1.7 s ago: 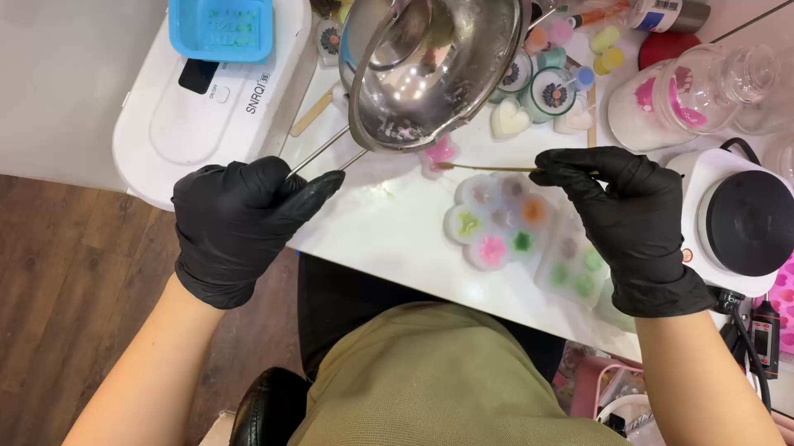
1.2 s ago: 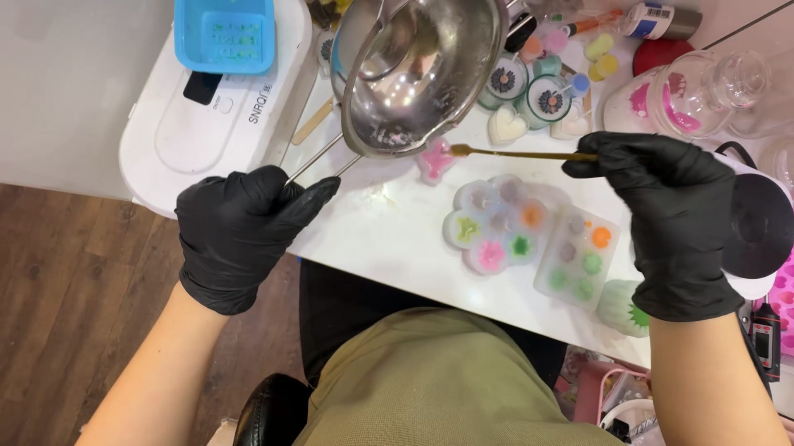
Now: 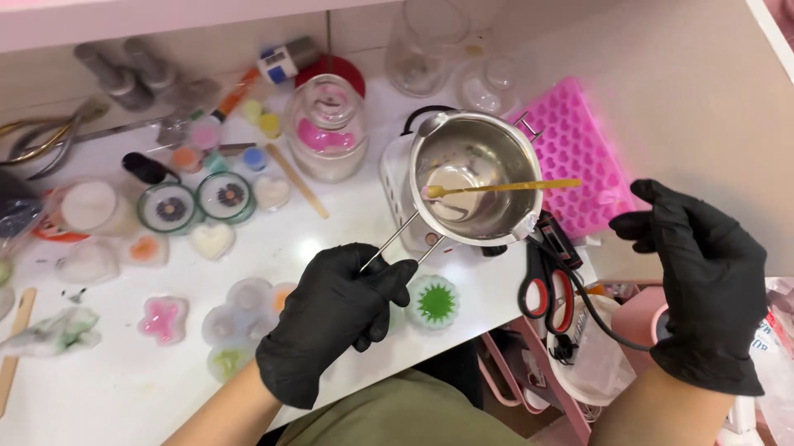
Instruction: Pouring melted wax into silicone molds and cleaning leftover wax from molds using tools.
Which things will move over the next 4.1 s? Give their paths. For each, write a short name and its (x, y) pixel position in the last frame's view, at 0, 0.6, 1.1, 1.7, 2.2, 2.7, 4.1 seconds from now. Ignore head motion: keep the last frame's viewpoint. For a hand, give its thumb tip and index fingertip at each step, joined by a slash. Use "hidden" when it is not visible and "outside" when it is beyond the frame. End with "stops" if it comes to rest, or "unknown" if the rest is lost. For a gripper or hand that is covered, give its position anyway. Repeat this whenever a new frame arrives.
steel melting pot with wire handle: (475, 178) (455, 164) stops
thin gold metal spatula: (502, 187) (502, 187) (502, 187) (502, 187) hidden hidden (426, 171)
crumpled white tissue: (52, 334) (52, 334) (52, 334) (167, 326) (673, 204) (730, 217) (633, 214)
left hand: (411, 267)/(396, 296) (266, 265)/(316, 273) outside (151, 369)/(111, 314) (631, 195)/(644, 154) (539, 172)/(536, 159) (400, 156)/(372, 143)

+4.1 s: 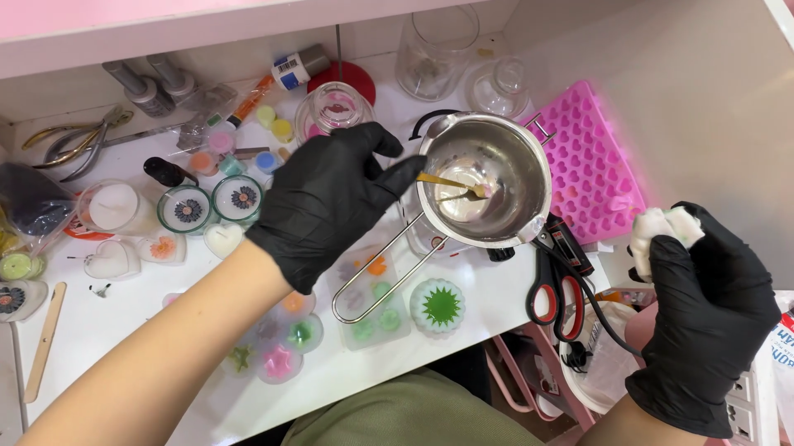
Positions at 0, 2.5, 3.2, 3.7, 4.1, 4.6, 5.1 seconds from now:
thin gold metal spatula: (444, 182) (414, 165) (414, 165) (414, 165) hidden hidden hidden
crumpled white tissue: (664, 232) hidden (99, 401) (103, 381) stops
flower-shaped seven-cavity silicone mold: (275, 339) (275, 339) (275, 339) (275, 339) (275, 315) (302, 311) (276, 316)
right hand: (656, 241)/(691, 213) (497, 251)/(510, 244) (486, 266)/(488, 249) (342, 338)/(340, 299) (326, 341)/(324, 311) (332, 340)/(346, 310) (329, 337)/(330, 297)

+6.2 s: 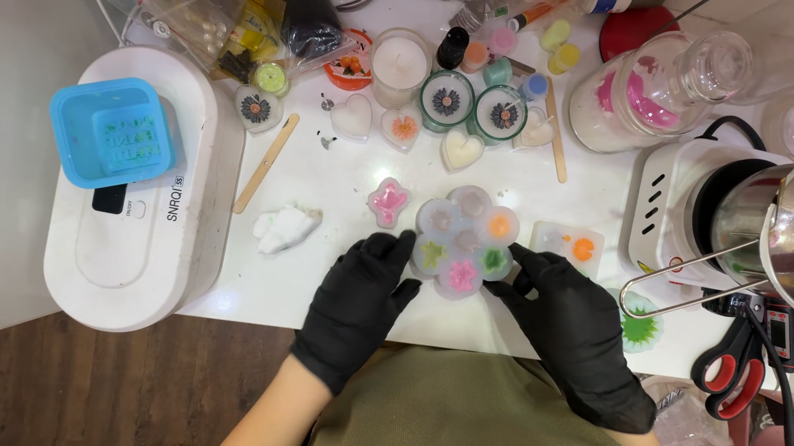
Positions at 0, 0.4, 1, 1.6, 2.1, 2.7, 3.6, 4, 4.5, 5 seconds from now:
flower-shaped seven-cavity silicone mold: (464, 240) (460, 237) (460, 237) (460, 237) (460, 237) (460, 237) (483, 234) (460, 237) (410, 242) (364, 238)
small silicone mold with pink wax: (387, 201) (387, 201) (387, 201) (395, 200) (385, 190) (343, 175) stops
left hand: (414, 281)/(412, 232) (400, 232)/(373, 160) (402, 225)/(370, 149) (368, 210)/(382, 145) (349, 202)/(371, 131) (301, 194)/(313, 116) (447, 271)/(433, 206) (422, 273)/(408, 218) (377, 286)/(362, 227) (560, 271)/(570, 226)
right hand: (496, 289)/(516, 254) (493, 301)/(495, 259) (491, 303)/(490, 265) (419, 217)/(414, 179) (403, 208)/(398, 180) (372, 232)/(363, 177) (509, 284)/(528, 242) (488, 282)/(509, 252) (451, 289)/(465, 250) (547, 368)/(560, 365)

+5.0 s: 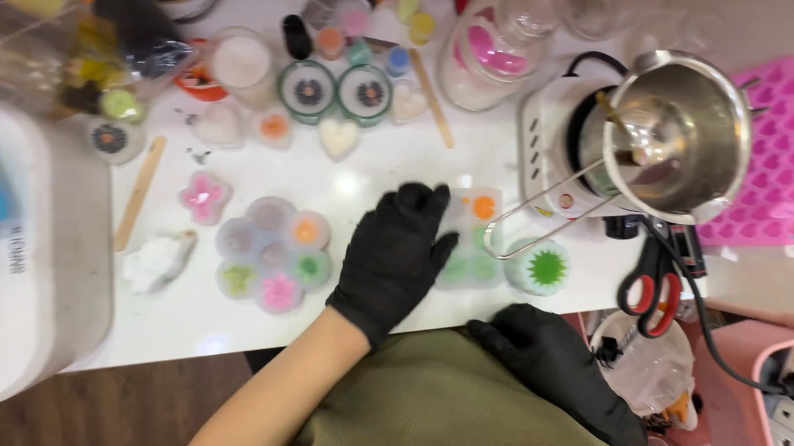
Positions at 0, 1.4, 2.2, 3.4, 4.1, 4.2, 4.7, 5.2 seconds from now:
round ribbed mold with green wax: (540, 266) (525, 282) (527, 281) (386, 201) stops
left hand: (451, 243)/(448, 197) (511, 302)/(525, 239) (514, 306)/(523, 234) (376, 240)/(354, 164) (373, 241)/(348, 184) (374, 241)/(349, 184) (355, 256)/(324, 171) (276, 277)/(241, 213)
right hand: (479, 337)/(494, 332) (514, 310)/(537, 259) (519, 311)/(540, 256) (403, 231)/(395, 167) (399, 230)/(385, 169) (397, 229)/(384, 168) (398, 255)/(391, 155) (372, 247)/(377, 149)

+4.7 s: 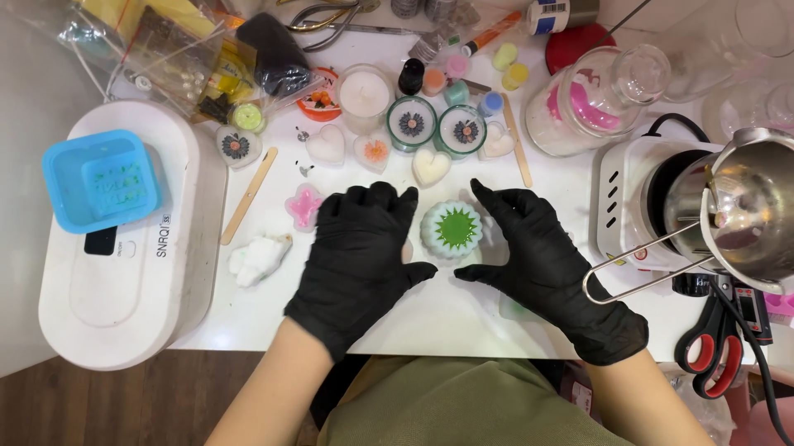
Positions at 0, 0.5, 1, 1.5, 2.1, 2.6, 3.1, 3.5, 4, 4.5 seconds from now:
rectangular six-cavity silicone mold: (517, 307) (517, 307) (517, 307) (517, 307) (517, 307) (576, 301) (582, 306) (568, 300) (583, 331) (574, 340)
tiny orange wax drip: hidden hidden hidden hidden (529, 254) (525, 254) (537, 256) (530, 258) (543, 291) (540, 302)
left hand: (426, 275)/(411, 194) (368, 286)/(347, 224) (356, 291)/(329, 237) (457, 370)/(455, 314) (493, 333)/(484, 291) (490, 312)/(484, 280) (503, 314)/(494, 281) (496, 282)/(490, 263) (489, 315)/(498, 300) (494, 317)/(501, 309)
right hand: (461, 279)/(470, 186) (436, 268)/(459, 179) (430, 249)/(459, 180) (499, 314)/(523, 270) (587, 331)/(589, 299) (591, 326)/(576, 297) (592, 331)/(578, 304) (585, 334)/(574, 307) (591, 305)/(558, 284) (546, 316)/(544, 280)

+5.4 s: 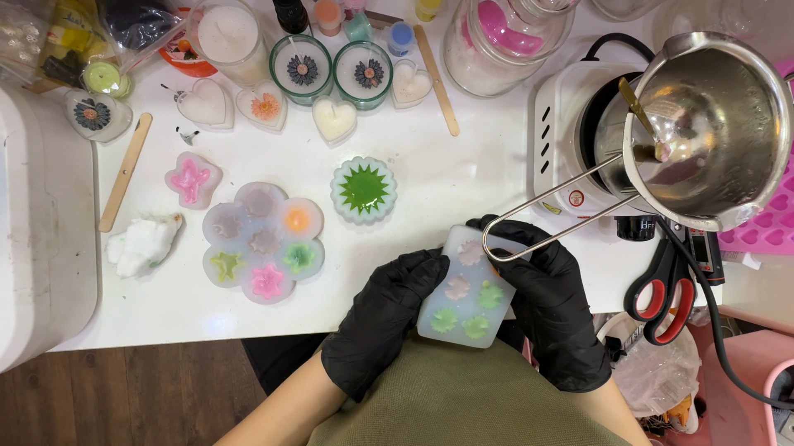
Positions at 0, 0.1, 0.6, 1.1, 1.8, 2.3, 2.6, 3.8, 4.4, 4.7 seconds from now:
rectangular six-cavity silicone mold: (469, 286) (469, 286) (468, 285) (469, 291) (467, 297) (469, 300) (468, 299) (481, 303) stops
tiny orange wax drip: hidden hidden hidden (490, 250) (494, 248) (497, 247) hidden hidden (765, 185) (756, 186)
right hand: (499, 260)/(497, 227) (499, 260)/(496, 226) (500, 257)/(499, 228) (522, 253)/(509, 229) (494, 268)/(496, 240) (513, 263)/(509, 238) (500, 265)/(498, 237) (746, 193)/outside (742, 193)/(777, 180) (731, 194)/outside

